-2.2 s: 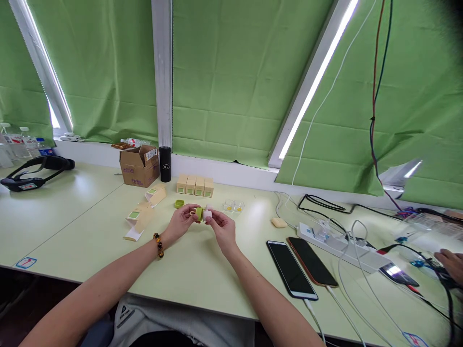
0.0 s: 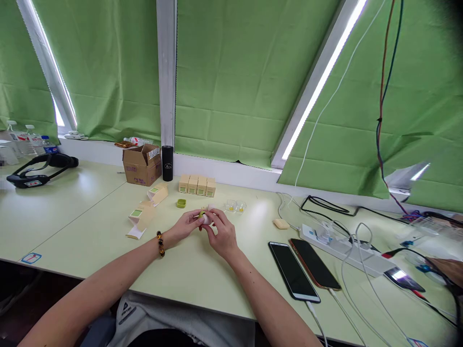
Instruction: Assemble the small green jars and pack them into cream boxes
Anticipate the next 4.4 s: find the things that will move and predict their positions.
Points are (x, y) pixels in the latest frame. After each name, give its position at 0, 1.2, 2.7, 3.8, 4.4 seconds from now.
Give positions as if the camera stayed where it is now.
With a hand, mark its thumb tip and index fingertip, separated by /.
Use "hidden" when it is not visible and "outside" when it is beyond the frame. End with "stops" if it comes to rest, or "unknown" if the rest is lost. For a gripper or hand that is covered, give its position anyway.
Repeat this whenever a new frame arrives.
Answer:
left hand: (206, 218)/(212, 215) (205, 216)/(206, 209) (205, 218)/(210, 212) (202, 219)/(201, 207) (200, 214)/(197, 203)
right hand: (207, 223)/(203, 213) (207, 222)/(202, 211) (205, 222)/(203, 209) (219, 213)/(219, 208) (234, 207)/(230, 208)

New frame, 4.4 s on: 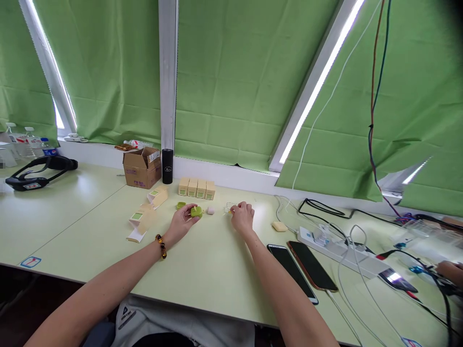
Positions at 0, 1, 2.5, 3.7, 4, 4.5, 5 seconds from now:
green jar lid: (196, 211) (192, 207) (202, 214) (206, 218) (204, 215) (209, 213) (209, 214)
small clear jar: (229, 207) (214, 217) (202, 223) (206, 223) (205, 221) (211, 220) (207, 220)
left hand: (200, 217)/(197, 206) (193, 208)/(193, 202) (199, 217)/(204, 208) (203, 223)/(203, 210) (203, 219)/(200, 208) (199, 215)/(201, 209) (199, 215)/(200, 207)
right hand: (233, 210)/(229, 211) (221, 213)/(221, 207) (210, 219)/(208, 214) (214, 215)/(211, 211) (211, 220)/(212, 211) stops

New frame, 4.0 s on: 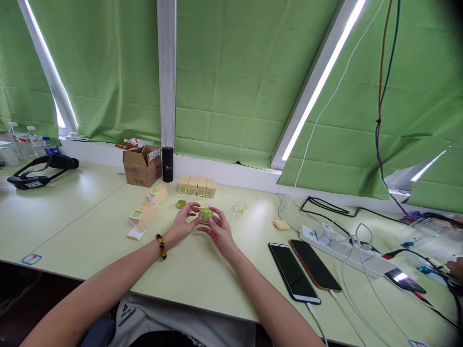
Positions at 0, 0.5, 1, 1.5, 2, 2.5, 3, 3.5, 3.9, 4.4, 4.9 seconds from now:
cream box with green label: (143, 220) (143, 220) (143, 220) (143, 220) (143, 220) (143, 220) (142, 219) (177, 198) (213, 200) (211, 205) (210, 218)
left hand: (203, 218)/(201, 207) (199, 213)/(202, 208) (199, 213)/(200, 206) (202, 217)/(204, 209) (196, 216)/(201, 211) (186, 201)/(189, 197) (150, 208)/(139, 197) (174, 207)/(169, 189) (208, 215)/(207, 196) (202, 212)/(201, 195) (195, 218)/(206, 214)
right hand: (211, 218)/(212, 209) (217, 215)/(213, 209) (214, 216)/(215, 209) (205, 221)/(210, 212) (203, 226)/(206, 217) (207, 227)/(209, 220) (206, 227)/(211, 215) (215, 217)/(218, 210) (210, 215)/(216, 205) (214, 214)/(216, 204) (214, 225)/(219, 216)

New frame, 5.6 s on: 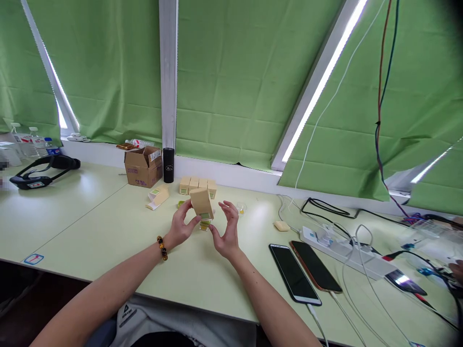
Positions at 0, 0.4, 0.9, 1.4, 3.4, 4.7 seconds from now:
right hand: (212, 224)/(222, 208) (209, 224)/(215, 207) (212, 223)/(212, 209) stops

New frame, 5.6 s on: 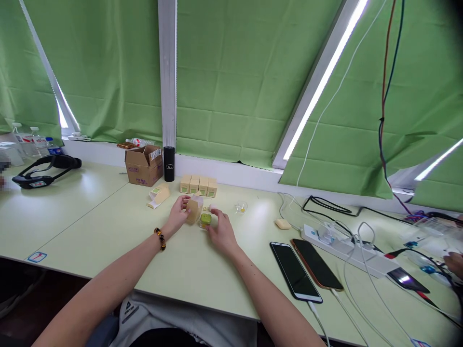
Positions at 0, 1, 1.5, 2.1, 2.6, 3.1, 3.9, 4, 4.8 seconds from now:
green jar lid: (206, 218) (212, 220) (213, 218) (220, 205) (212, 212) (206, 219) (206, 221) (206, 222) hidden
small clear jar: (205, 225) (210, 226) (212, 223) (215, 206) (209, 216) (204, 222) hidden hidden hidden
cream box with green label: (193, 210) (197, 216) (198, 218) (206, 225) stops
left hand: (192, 210)/(190, 199) (194, 209)/(193, 206) (195, 208)/(199, 202) (203, 213)/(206, 205) (198, 218)/(206, 206) (198, 218)/(206, 206) (198, 218)/(206, 207) (199, 217)/(206, 207) (205, 219)/(203, 209)
right hand: (209, 226)/(210, 211) (217, 225)/(217, 209) (216, 223)/(215, 213) (220, 211)/(226, 202) (215, 217)/(217, 207) (211, 222)/(208, 218) (208, 219)/(206, 218) (212, 215)/(208, 214) (211, 219)/(215, 211)

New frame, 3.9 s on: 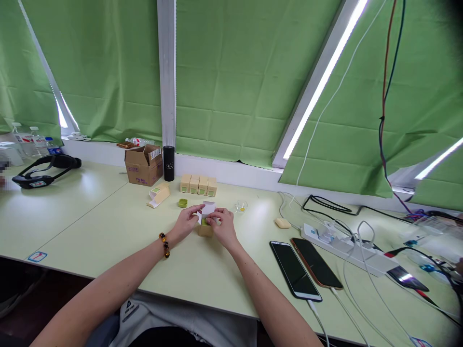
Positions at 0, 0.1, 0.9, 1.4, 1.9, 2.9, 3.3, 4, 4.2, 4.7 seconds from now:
cream box with green label: (205, 227) (205, 227) (207, 226) (207, 225) (207, 227) (206, 227) (207, 227) (208, 222) stops
left hand: (198, 217)/(206, 206) (199, 216)/(206, 206) (205, 218)/(203, 209) (204, 219)/(205, 216) (201, 216)/(204, 215) (197, 223)/(202, 225) (196, 223)/(202, 225) (191, 216)/(196, 215) (192, 220)/(200, 211) (193, 219)/(196, 221)
right hand: (208, 218)/(206, 218) (212, 214)/(208, 213) (211, 218)/(215, 210) (214, 219)/(214, 213) (214, 220)/(213, 218) (214, 225)/(213, 227) (213, 228)/(213, 229) (223, 224)/(224, 221) (216, 229)/(220, 223) (221, 225)/(221, 225)

